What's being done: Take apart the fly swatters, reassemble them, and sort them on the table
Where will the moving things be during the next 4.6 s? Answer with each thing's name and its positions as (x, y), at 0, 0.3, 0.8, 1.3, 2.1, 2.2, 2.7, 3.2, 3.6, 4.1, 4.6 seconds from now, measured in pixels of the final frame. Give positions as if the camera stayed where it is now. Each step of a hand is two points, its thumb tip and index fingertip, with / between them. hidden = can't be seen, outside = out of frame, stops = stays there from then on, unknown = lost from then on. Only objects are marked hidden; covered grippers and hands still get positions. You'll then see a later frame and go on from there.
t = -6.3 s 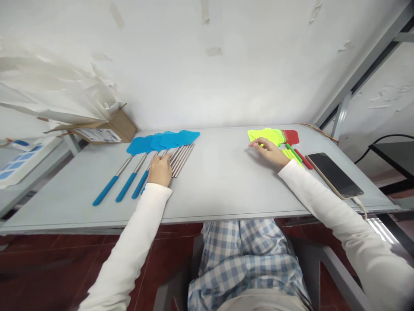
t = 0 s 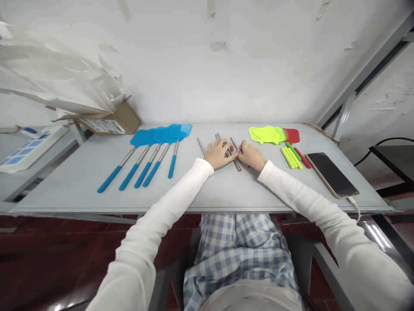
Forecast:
metal rod: (235, 147) (242, 148) (253, 139) (252, 142) (236, 151) (235, 145) (227, 143) (227, 143) (228, 139) (229, 130) (237, 145)
metal rod: (235, 162) (216, 153) (218, 144) (206, 144) (191, 153) stops
metal rod: (220, 139) (214, 141) (203, 145) (197, 139) (190, 147) stops
metal rod: (217, 140) (211, 143) (200, 148) (195, 142) (186, 152) stops
metal rod: (202, 149) (202, 149) (202, 149) (195, 144) (182, 160) stops
yellow handle grip: (287, 158) (287, 158) (287, 158) (287, 158) (287, 158) (287, 158) (278, 159) (253, 151) (252, 146) (224, 157) (207, 150)
left hand: (235, 155)/(232, 151) (220, 154)/(223, 151) (239, 157)/(243, 151) (206, 156)/(209, 148) (239, 146)/(236, 147) (238, 141)/(235, 144) (224, 140)/(225, 140) (223, 140)/(224, 140) (231, 136)/(229, 138) (231, 131)/(236, 139) (236, 147)/(238, 144)
right hand: (238, 151)/(240, 149) (241, 148)/(244, 148) (252, 140)/(256, 141) (251, 143)/(255, 143) (237, 151)/(238, 153) (243, 146)/(244, 150) (271, 152)/(272, 150) (254, 152)/(253, 151) (250, 149)/(249, 148) (256, 136)/(261, 133) (263, 139)/(267, 136)

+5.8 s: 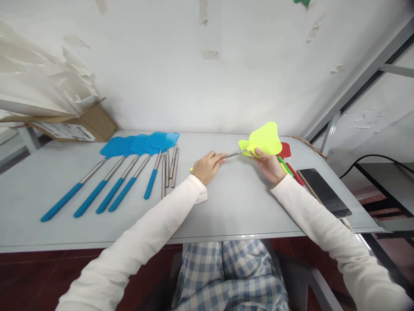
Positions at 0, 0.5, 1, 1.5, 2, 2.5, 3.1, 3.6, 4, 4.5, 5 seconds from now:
metal rod: (228, 155) (229, 157) (227, 158) (95, 162) (65, 175) (78, 174) (108, 159) (139, 162) (136, 166) stops
metal rod: (175, 168) (175, 168) (175, 168) (175, 168) (175, 168) (175, 168) (175, 168) (175, 168) (177, 162) (195, 167) (219, 155)
yellow handle grip: (192, 169) (191, 172) (187, 173) hidden hidden hidden hidden hidden (115, 193) stops
yellow handle grip: (283, 173) (283, 173) (283, 173) (283, 173) (283, 173) (283, 173) (283, 173) (283, 173) (283, 173) (274, 173) (266, 174)
yellow swatter head: (265, 140) (265, 143) (262, 144) (127, 126) (91, 148) (103, 148) (131, 132) (156, 143) stops
left hand: (224, 159)/(226, 156) (225, 161)/(227, 157) (225, 161)/(226, 159) (90, 173)/(94, 170) (61, 187)/(64, 188) (78, 185)/(79, 184) (103, 169)/(106, 163) (136, 171)/(135, 165) (176, 177)/(177, 172) (197, 178)/(194, 163) (228, 165)/(225, 155)
right hand: (256, 149)/(256, 146) (251, 153)/(251, 149) (250, 154)/(247, 151) (244, 161)/(243, 164) (243, 162)/(243, 165) (242, 164)/(243, 166) (241, 164)/(242, 168) (240, 165)/(241, 169) (240, 166)/(241, 170) (274, 160)/(277, 159) (261, 168)/(269, 162)

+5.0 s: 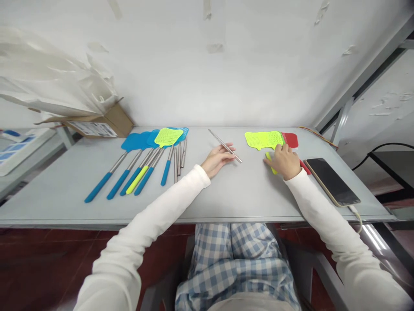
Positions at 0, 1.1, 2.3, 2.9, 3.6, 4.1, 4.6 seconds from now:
metal rod: (225, 146) (217, 144) (233, 143) (233, 145) (232, 145) (232, 147) (188, 133)
yellow handle grip: (271, 163) (245, 148) hidden hidden hidden (193, 159) (178, 167)
yellow swatter head: (257, 139) (257, 139) (255, 134) (259, 121) (263, 125) (266, 134) (207, 103)
left hand: (233, 155)/(231, 146) (227, 145)/(227, 144) (226, 149)/(227, 143) (226, 150)/(229, 144) (225, 150)/(228, 145) (225, 151)/(229, 145) (185, 145)/(186, 135)
right hand: (267, 158)/(275, 153) (247, 149)/(244, 147) (257, 140)/(255, 137) (261, 135)/(262, 135) (256, 139)/(259, 137) (250, 146)/(251, 143) (248, 147)/(248, 144)

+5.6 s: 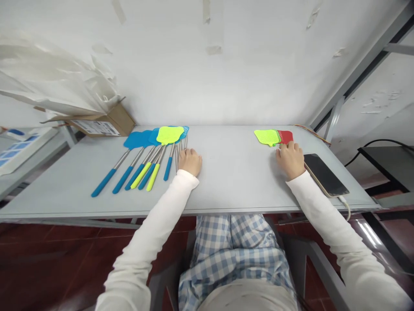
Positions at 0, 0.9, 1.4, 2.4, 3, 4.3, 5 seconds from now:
metal rod: (186, 145) (222, 141) (213, 140) (230, 133) (222, 142) (228, 140) (228, 142)
yellow handle grip: hidden (240, 150) (239, 146) hidden (192, 139) (195, 147) (192, 154)
yellow swatter head: (267, 136) (267, 136) (267, 136) (261, 136) (252, 143) (261, 129) (260, 128)
left hand: (199, 157)/(195, 153) (221, 144)/(220, 145) (221, 140)/(215, 139) (226, 138)/(228, 138) (220, 143)/(223, 139) (223, 143)/(225, 140) (221, 146)/(224, 143)
right hand: (278, 150)/(278, 150) (243, 151)/(241, 151) (244, 147)/(241, 146) (256, 143)/(262, 139) (248, 152)/(254, 142) (253, 135)/(255, 133) (249, 137)/(250, 136)

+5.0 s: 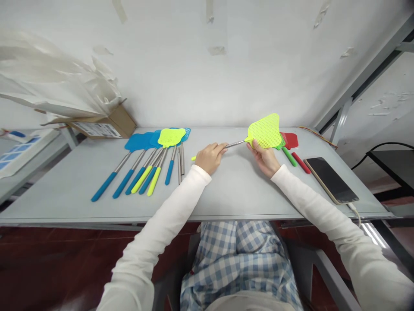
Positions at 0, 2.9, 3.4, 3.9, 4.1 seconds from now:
metal rod: (231, 145) (162, 156) stops
metal rod: (182, 159) (197, 153) (238, 150) (243, 144) (241, 142)
yellow handle grip: (194, 158) (153, 179) stops
yellow swatter head: (265, 131) (171, 136) stops
right hand: (253, 141)/(254, 139) (206, 159)/(207, 154) (244, 157)/(245, 155) (251, 153)/(253, 151) (250, 151)/(251, 150)

